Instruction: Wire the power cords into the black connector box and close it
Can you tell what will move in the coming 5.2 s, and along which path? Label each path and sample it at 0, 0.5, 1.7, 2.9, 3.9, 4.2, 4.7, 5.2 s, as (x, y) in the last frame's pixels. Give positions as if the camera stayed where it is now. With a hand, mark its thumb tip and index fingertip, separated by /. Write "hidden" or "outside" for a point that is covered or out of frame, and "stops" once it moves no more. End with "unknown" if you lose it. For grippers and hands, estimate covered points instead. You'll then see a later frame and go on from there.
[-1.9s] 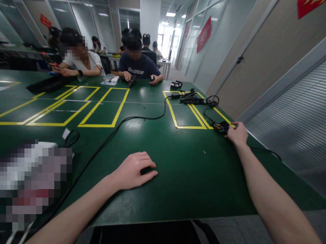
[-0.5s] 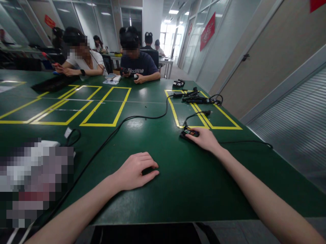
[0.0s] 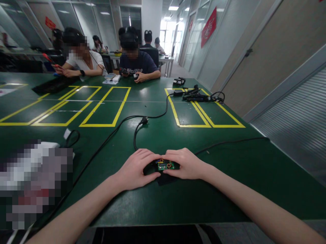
green circuit board with black power cords attached: (165, 165) (165, 162) (161, 156) (160, 150) (161, 163) stops
black connector box base (flat plate): (166, 179) (162, 166) stops
left hand: (159, 173)/(162, 159) (157, 169)/(160, 153) (148, 157)/(148, 159) (147, 150)/(147, 151) (145, 159)/(145, 161) (146, 161)/(147, 162) (147, 163)/(148, 165) (147, 164)/(148, 165)
right hand: (164, 170)/(159, 162) (163, 171)/(157, 154) (161, 164)/(156, 154) (173, 150)/(175, 150) (172, 154)/(184, 160) (172, 156)/(183, 162) (174, 162)/(174, 162) (170, 172)/(174, 165)

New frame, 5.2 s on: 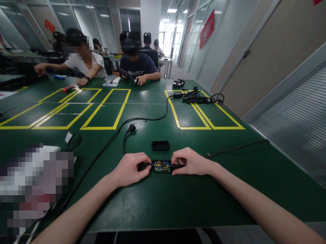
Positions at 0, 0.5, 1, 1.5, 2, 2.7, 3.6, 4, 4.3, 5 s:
black connector box lid (deep shell): (160, 145) (160, 145) (160, 145) (163, 150) (161, 154) (163, 159) (161, 162) stops
left hand: (148, 167)/(150, 168) (148, 167)/(152, 167) (149, 165)/(153, 167) (155, 173)/(157, 155) (152, 172)/(151, 160) (152, 171)/(160, 157) (152, 171)/(159, 157) (152, 171)/(158, 159) (153, 172)/(158, 161) (156, 169)/(160, 158)
right hand: (171, 175)/(175, 168) (171, 173)/(177, 170) (171, 151)/(169, 152) (170, 156)/(167, 148) (168, 157)/(165, 152) (171, 166)/(175, 164) (169, 172)/(169, 164) (169, 173)/(166, 163) (169, 175)/(165, 165) (170, 168)/(164, 161)

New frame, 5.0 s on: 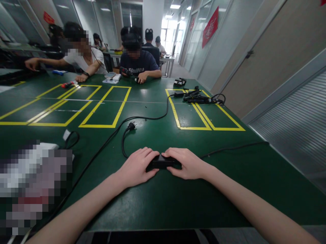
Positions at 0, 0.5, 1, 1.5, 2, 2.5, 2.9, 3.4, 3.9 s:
black connector box lid (deep shell): (161, 162) (163, 159) (161, 159) (164, 161) (165, 162) (165, 160) (164, 159) (165, 158) (167, 157)
black connector box base (flat plate): (161, 167) (163, 163) (161, 164) (164, 165) (165, 166) (165, 164) (164, 163) (165, 162) (167, 162)
left hand: (155, 168)/(159, 157) (158, 165)/(159, 161) (160, 166)/(160, 159) (162, 168)/(159, 163) (164, 168)/(161, 163) (163, 165)/(163, 157) (162, 163)/(162, 156) (161, 162)/(165, 152) (161, 159)/(165, 150)
right hand: (169, 168)/(164, 161) (164, 164)/(163, 160) (164, 165)/(163, 160) (164, 169)/(164, 162) (166, 169)/(164, 162) (168, 165)/(163, 158) (166, 164)/(162, 156) (167, 161)/(164, 156) (166, 169)/(168, 158)

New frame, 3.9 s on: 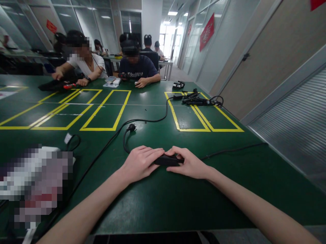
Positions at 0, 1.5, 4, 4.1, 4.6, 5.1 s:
green circuit board with black power cords attached: hidden hidden hidden (209, 129) (157, 170) (157, 165)
black connector box lid (deep shell): (167, 159) (239, 116) hidden hidden hidden (156, 149)
black connector box base (flat plate): (167, 164) (240, 118) hidden (203, 130) (159, 172) (158, 170)
left hand: (161, 162)/(165, 152) (161, 170)/(165, 164) (159, 172)/(162, 168) (159, 171)/(162, 167) (156, 174)/(157, 164) (154, 178)/(159, 155)
right hand: (166, 171)/(168, 160) (233, 118)/(244, 121) unknown

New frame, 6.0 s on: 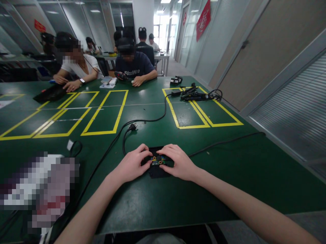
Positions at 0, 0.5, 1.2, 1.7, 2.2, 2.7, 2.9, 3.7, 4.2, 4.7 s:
green circuit board with black power cords attached: (158, 161) (157, 160) (156, 158) (156, 157) (158, 168) (157, 164) stops
left hand: (150, 161)/(153, 159) (149, 159)/(151, 156) (149, 158)/(146, 160) (149, 157)/(147, 159) (143, 167)/(144, 169) (144, 166)/(144, 167) (145, 165)/(145, 164) (152, 174)/(155, 155) (152, 173)/(156, 162) (152, 172)/(158, 151)
right hand: (161, 165)/(156, 155) (168, 165)/(169, 159) (164, 182)/(166, 172) (169, 158)/(168, 159) (170, 165)/(170, 168) (169, 165)/(166, 162) (168, 165)/(167, 165) (166, 156)/(161, 152) (165, 157)/(161, 149) (165, 159)/(160, 151)

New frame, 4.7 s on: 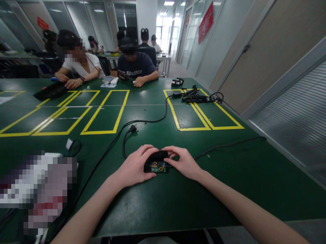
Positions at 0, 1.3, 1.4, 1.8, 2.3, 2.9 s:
black connector box lid (deep shell): (158, 156) (160, 163) (161, 164) (160, 163) (161, 162) (161, 166)
left hand: (151, 173)/(159, 153) (156, 169)/(158, 162) (156, 169)/(157, 164) (156, 170)/(159, 163) (158, 170)/(162, 160) (158, 174)/(165, 153)
right hand: (165, 160)/(160, 152) (163, 168)/(162, 163) (163, 169)/(162, 164) (164, 168)/(160, 162) (164, 167)/(163, 162) (166, 168)/(160, 165)

